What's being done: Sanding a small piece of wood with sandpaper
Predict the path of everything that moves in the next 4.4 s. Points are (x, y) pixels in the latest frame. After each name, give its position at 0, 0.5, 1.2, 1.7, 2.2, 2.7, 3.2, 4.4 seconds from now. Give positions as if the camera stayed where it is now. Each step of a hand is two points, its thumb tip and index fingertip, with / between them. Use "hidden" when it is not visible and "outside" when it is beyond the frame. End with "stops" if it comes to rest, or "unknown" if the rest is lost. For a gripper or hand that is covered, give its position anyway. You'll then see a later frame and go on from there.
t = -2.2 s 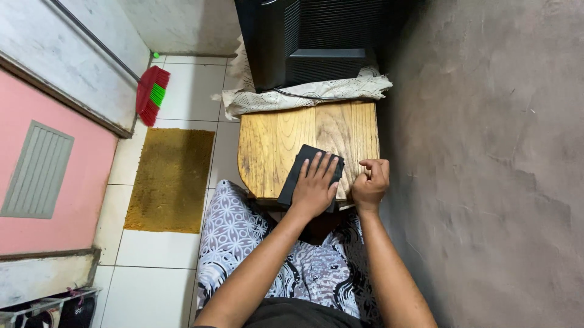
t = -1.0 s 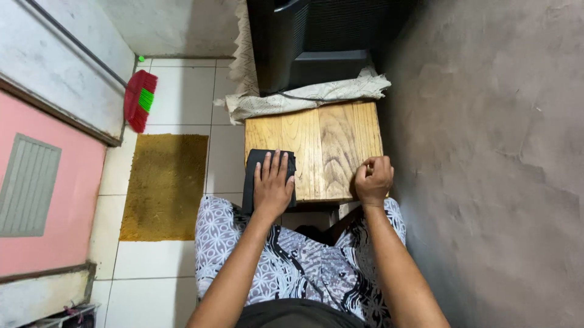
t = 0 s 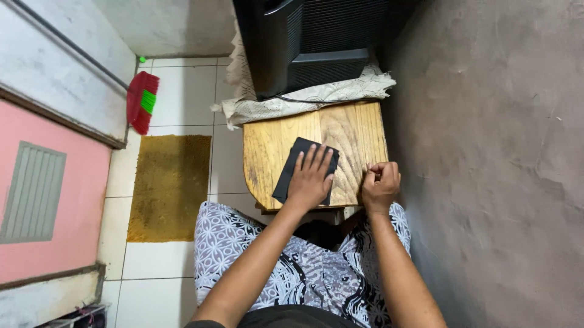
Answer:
black folded sandpaper: (306, 172) (277, 189) (301, 157) (302, 191) (293, 194) (283, 176) (300, 159) (278, 159)
left hand: (332, 178)/(332, 152) (303, 191)/(298, 164) (326, 159)/(322, 133) (330, 196)/(328, 169) (319, 197)/(315, 171) (309, 176)/(302, 150) (327, 162)/(322, 136) (303, 158)/(294, 132)
right hand: (369, 165)/(374, 172) (373, 171)/(373, 171) (374, 172)/(374, 169) (372, 174)/(373, 167) stops

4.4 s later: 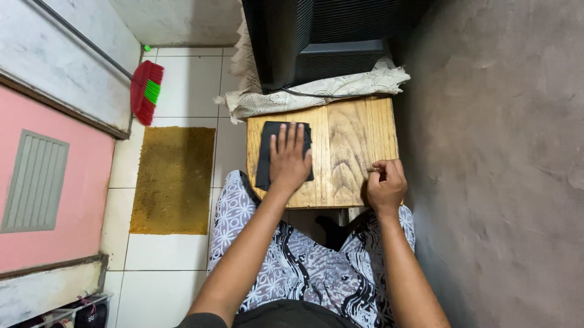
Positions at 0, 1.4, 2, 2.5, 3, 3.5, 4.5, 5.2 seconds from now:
black folded sandpaper: (285, 155) (292, 155) (284, 191) (267, 163) (320, 173) (292, 188) (331, 183) (270, 181)
left hand: (311, 155)/(302, 128) (319, 157)/(312, 130) (312, 195)/(308, 166) (291, 160)/(282, 134) (348, 178)/(344, 148) (321, 193)/(317, 165) (360, 194)/(360, 165) (296, 179)/(288, 152)
right hand: (378, 173)/(374, 168) (380, 173)/(377, 168) (381, 171)/(384, 170) stops

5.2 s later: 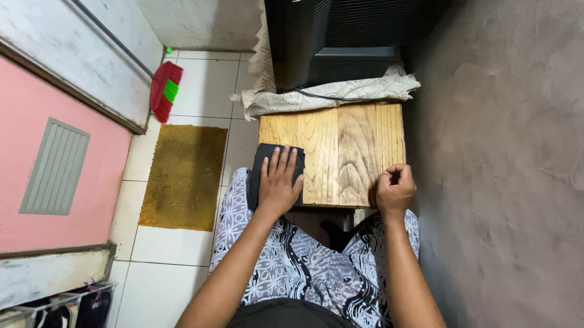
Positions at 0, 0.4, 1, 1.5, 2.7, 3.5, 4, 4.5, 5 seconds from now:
black folded sandpaper: (276, 177) (296, 155) (314, 190) (282, 171) (289, 185) (343, 176) (295, 188) (287, 152) (327, 184)
left hand: (302, 176)/(295, 150) (321, 155)/(313, 129) (341, 199)/(340, 170) (308, 171)/(302, 145) (316, 190)/(314, 162) (371, 187)/(373, 158) (322, 196)/(321, 166) (313, 154)/(306, 126) (356, 196)/(357, 167)
right hand: (388, 173)/(389, 172) (387, 173)/(389, 171) (388, 173)/(389, 171) (387, 173)/(388, 172) (389, 175)/(390, 173) (389, 173)/(391, 172) (390, 174)/(391, 173) (400, 170)/(385, 184) (404, 170)/(386, 166)

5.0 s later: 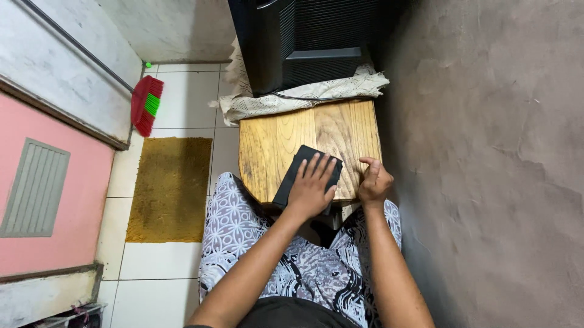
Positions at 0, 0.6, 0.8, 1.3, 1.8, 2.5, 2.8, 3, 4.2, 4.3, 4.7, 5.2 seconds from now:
black folded sandpaper: (308, 179) (262, 178) (261, 168) (305, 162) (281, 186) (278, 154) (299, 169) (293, 178) (315, 171) (314, 177) (276, 185) (265, 164)
left hand: (335, 189)/(334, 161) (288, 180)/(282, 154) (287, 168)/(279, 143) (333, 166)/(329, 139) (309, 190)/(305, 163) (301, 153)/(292, 127) (325, 174)/(321, 145) (319, 186)/(316, 157) (342, 180)/(341, 152) (341, 186)/(340, 158) (304, 190)/(299, 162) (291, 160)/(284, 136)
right hand: (378, 161)/(361, 158) (378, 160)/(360, 162) (388, 158)/(365, 160) (378, 156)/(364, 162) (367, 157)/(366, 176) (370, 155)/(357, 155) (373, 156)/(361, 153) (374, 156)/(359, 155) (383, 155)/(366, 155) (383, 155)/(365, 155) (369, 159)/(365, 170) (364, 159)/(367, 176)

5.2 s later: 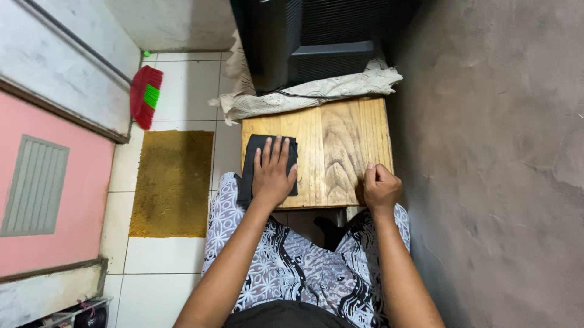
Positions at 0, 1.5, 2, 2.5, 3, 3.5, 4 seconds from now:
black folded sandpaper: (268, 169) (270, 158) (313, 174) (276, 189) (278, 159) (315, 183) (262, 187)
left hand: (296, 165)/(288, 139) (296, 157)/(287, 131) (342, 182)/(339, 153) (304, 191)/(299, 163) (301, 158)/(290, 131) (344, 191)/(341, 160) (287, 187)/(279, 159)
right hand: (373, 164)/(375, 182) (387, 162)/(367, 166) (390, 162)/(367, 167) (382, 166)/(365, 172) (378, 163)/(368, 175) stops

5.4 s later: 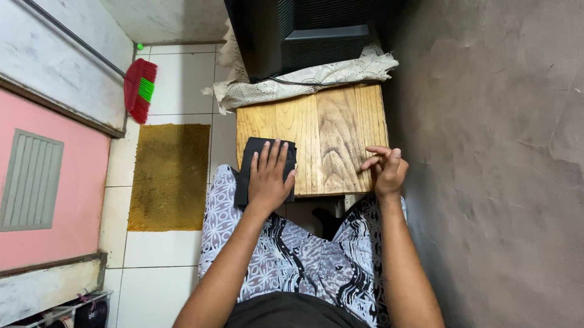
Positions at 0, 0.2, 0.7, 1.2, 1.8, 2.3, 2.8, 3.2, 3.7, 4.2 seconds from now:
black folded sandpaper: (266, 171) (268, 169) (273, 153) (264, 175) (272, 144) (319, 173) (264, 168) (267, 156) (268, 153) (276, 141)
left hand: (293, 171)/(287, 144) (295, 170)/(288, 143) (301, 154)/(293, 126) (292, 173)/(285, 147) (298, 143)/(288, 117) (348, 183)/(348, 152) (291, 166)/(283, 139) (293, 154)/(284, 127) (294, 150)/(285, 125) (302, 138)/(292, 112)
right hand: (397, 148)/(367, 147) (403, 149)/(375, 148) (404, 148)/(374, 149) (373, 148)/(364, 154) (385, 150)/(369, 175) (390, 151)/(369, 174) (397, 152)/(368, 148) (399, 150)/(371, 140) (396, 155)/(382, 138) (403, 160)/(387, 145)

